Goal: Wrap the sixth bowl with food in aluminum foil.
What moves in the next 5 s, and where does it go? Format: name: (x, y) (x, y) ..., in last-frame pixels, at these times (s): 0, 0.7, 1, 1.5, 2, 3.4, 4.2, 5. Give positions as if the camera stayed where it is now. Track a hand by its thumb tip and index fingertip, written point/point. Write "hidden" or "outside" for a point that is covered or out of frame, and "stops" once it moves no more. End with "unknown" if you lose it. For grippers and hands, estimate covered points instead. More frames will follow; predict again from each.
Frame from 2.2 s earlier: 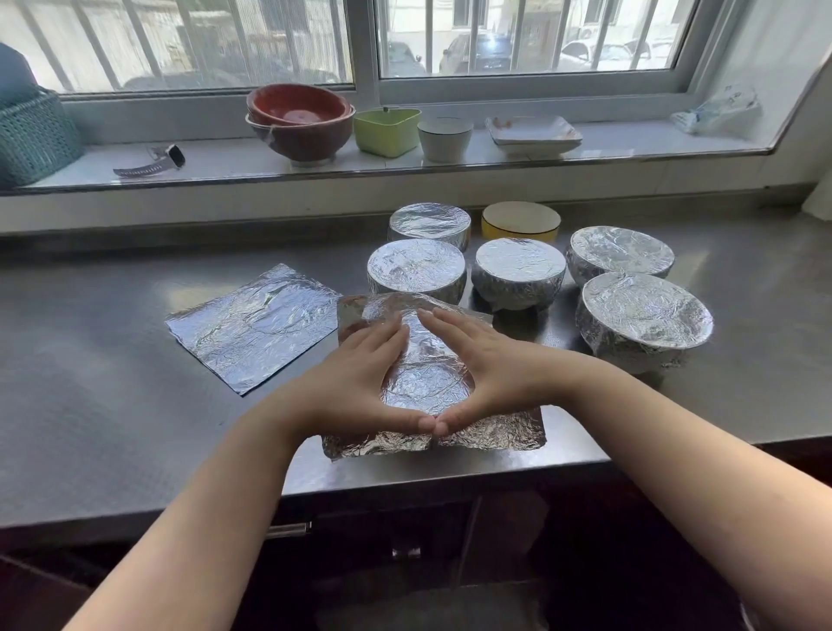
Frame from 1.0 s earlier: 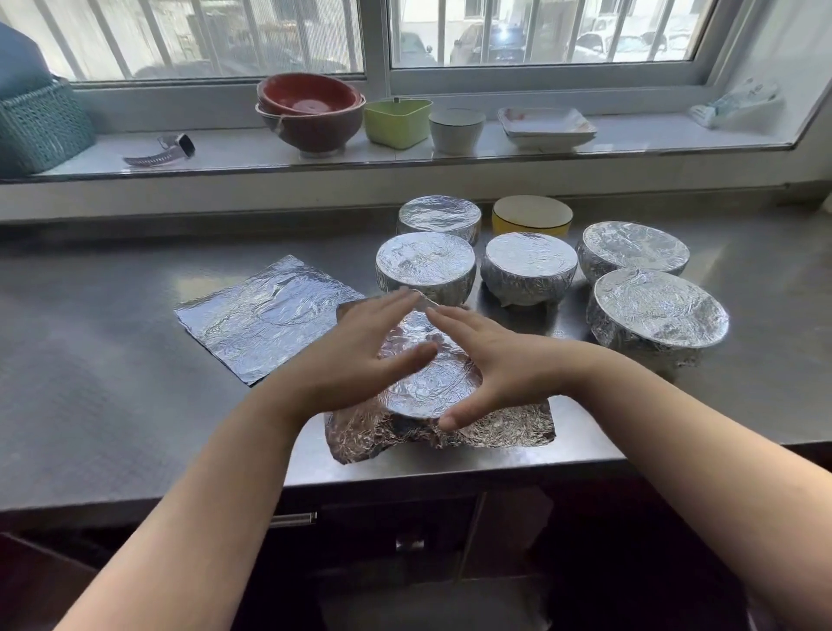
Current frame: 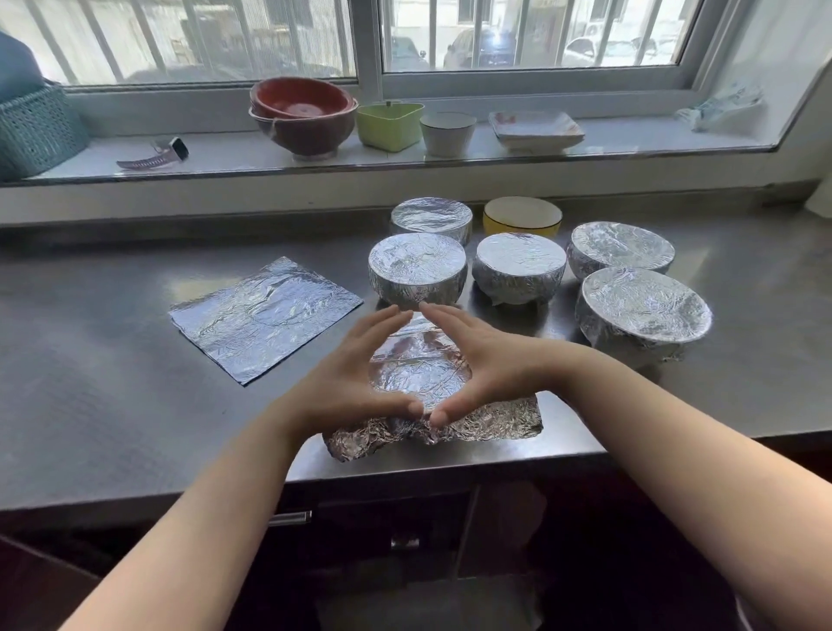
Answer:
foil-covered bowl: (421, 370) (424, 368) (423, 367) (431, 371) (435, 374) (441, 378) (445, 379) (433, 377)
left hand: (426, 407)/(416, 311) (406, 431)/(388, 322) (405, 409)/(388, 316) (470, 357)/(461, 313) (467, 367)/(460, 319) (453, 355)/(455, 314) (453, 364)/(455, 315) (451, 357)/(455, 316)
right hand: (433, 422)/(419, 301) (431, 422)/(472, 291) (433, 429)/(471, 298) (436, 434)/(472, 299) (500, 400)/(489, 340) (464, 341)/(454, 357) (515, 324)/(504, 324) (471, 339)/(470, 310)

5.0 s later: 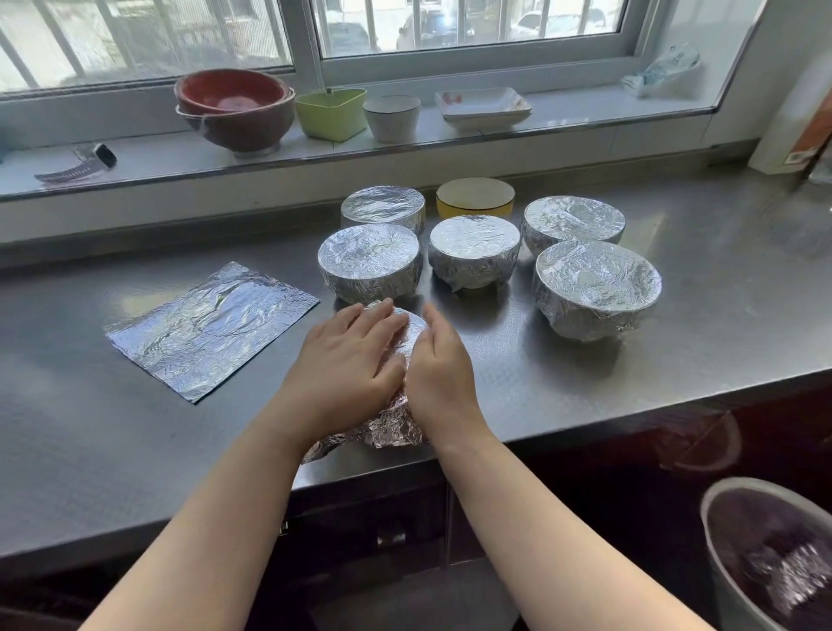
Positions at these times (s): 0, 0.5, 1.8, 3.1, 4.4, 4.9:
left hand: (404, 350)/(408, 307) (400, 342)/(404, 307) (385, 351)/(384, 311) (409, 356)/(372, 309) (402, 350)/(378, 305) (394, 341)/(356, 295)
right hand: (424, 329)/(423, 299) (429, 336)/(418, 313) (421, 328)/(421, 296) (473, 294)/(450, 299) (440, 346)/(415, 327) (434, 335)/(415, 330)

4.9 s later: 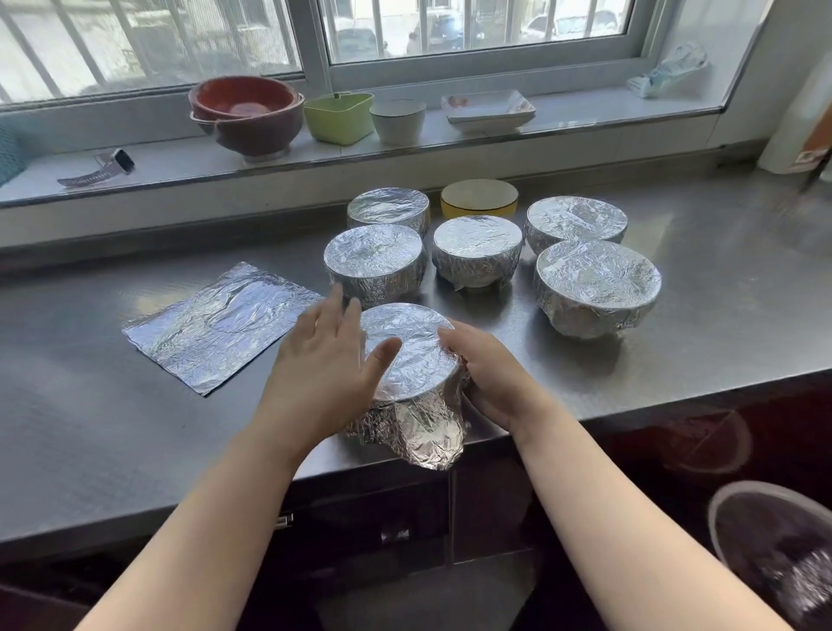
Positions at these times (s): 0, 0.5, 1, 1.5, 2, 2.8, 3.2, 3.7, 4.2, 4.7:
left hand: (395, 336)/(359, 293) (422, 345)/(415, 295) (414, 342)/(415, 299) (415, 343)/(412, 300) (416, 334)/(409, 300) stops
right hand: (435, 331)/(417, 327) (484, 290)/(460, 301) (415, 324)/(452, 299) (433, 309)/(439, 302) (477, 287)/(442, 347) (398, 369)/(436, 318) (439, 354)/(469, 318) (457, 372)/(471, 339) (474, 373)/(468, 367) (468, 387)/(469, 373)

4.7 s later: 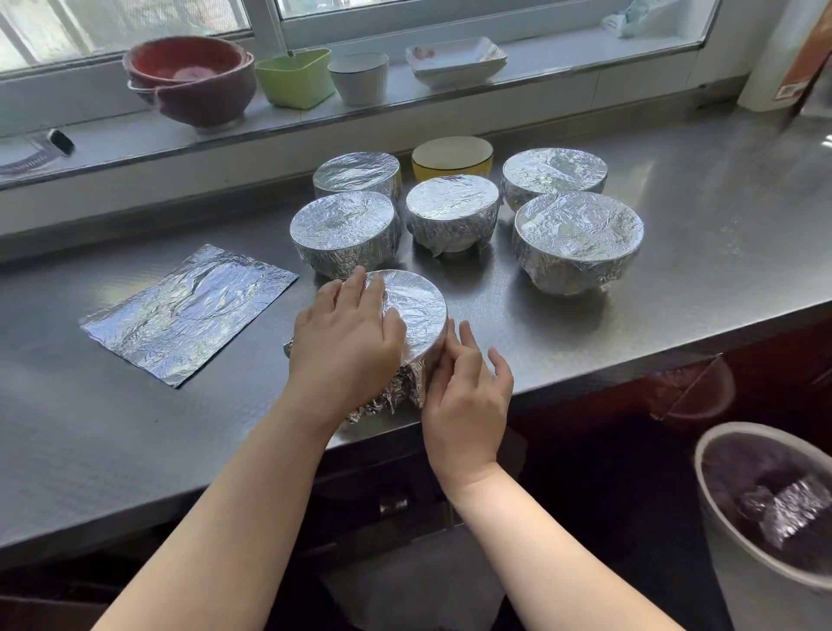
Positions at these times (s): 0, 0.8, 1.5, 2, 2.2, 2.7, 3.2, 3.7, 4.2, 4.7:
left hand: (387, 306)/(376, 267) (386, 303)/(371, 269) (388, 282)/(348, 243) (407, 299)/(409, 265) (405, 296)/(411, 266) (398, 306)/(388, 263) (403, 303)/(376, 255) (427, 316)/(431, 276) stops
right hand: (450, 354)/(450, 340) (445, 355)/(440, 347) (498, 300)/(486, 281) (416, 304)/(432, 271) (418, 299)/(438, 272) (419, 301)/(394, 285) (459, 267)/(442, 256) (442, 294)/(426, 272) (456, 296)/(438, 310) (440, 316)/(434, 304)

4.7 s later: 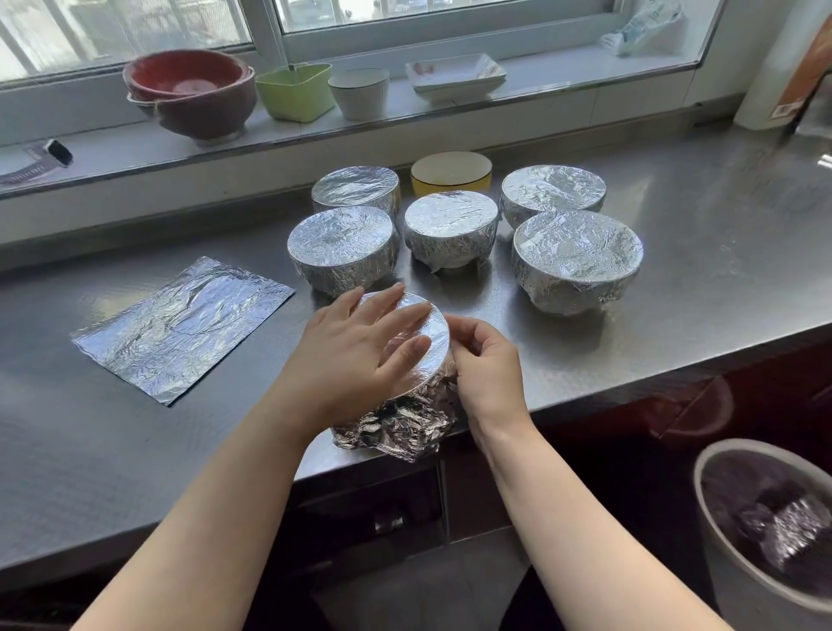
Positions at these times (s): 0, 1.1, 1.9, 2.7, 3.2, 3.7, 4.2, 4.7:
left hand: (423, 338)/(428, 297) (414, 317)/(412, 289) (413, 318)/(410, 288) (416, 310)/(410, 287) (380, 306)/(357, 274) (409, 318)/(418, 289) stops
right hand: (438, 335)/(432, 324) (450, 326)/(440, 321) (453, 334)/(452, 342) (431, 341)/(423, 307) (434, 328)/(427, 297) (442, 344)/(440, 325) (453, 338)/(447, 348) (453, 342)/(451, 335)

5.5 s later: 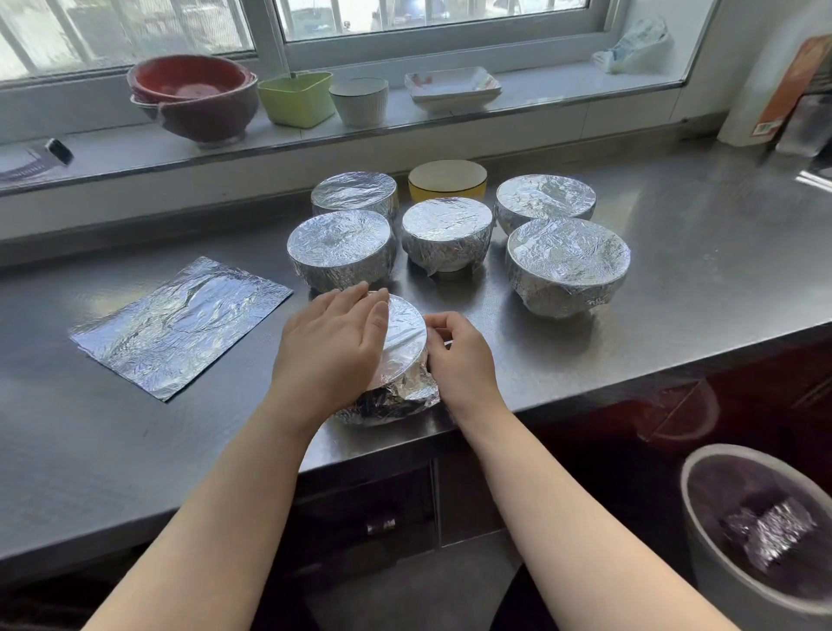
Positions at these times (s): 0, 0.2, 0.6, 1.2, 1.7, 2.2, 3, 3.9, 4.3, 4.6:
foil-covered bowl: (382, 356) (377, 356) (370, 354) (364, 352) (356, 352) (364, 353) (372, 359) (378, 362) stops
left hand: (379, 302)/(384, 282) (373, 302)/(378, 282) (361, 302)/(371, 280) (348, 304)/(361, 280) (337, 300)/(353, 278) (353, 298)/(361, 280) (373, 299)/(365, 281) (358, 309)/(334, 285) (372, 316)/(382, 289) (368, 313)/(382, 290)
right hand: (425, 326)/(416, 322) (422, 327)/(414, 322) (407, 330)/(405, 326) (401, 329)/(402, 330) (391, 338)/(393, 333) (441, 334)/(429, 314) (402, 301)/(385, 332) (420, 304)/(409, 317) (415, 320)/(409, 320) (428, 315)/(427, 343)

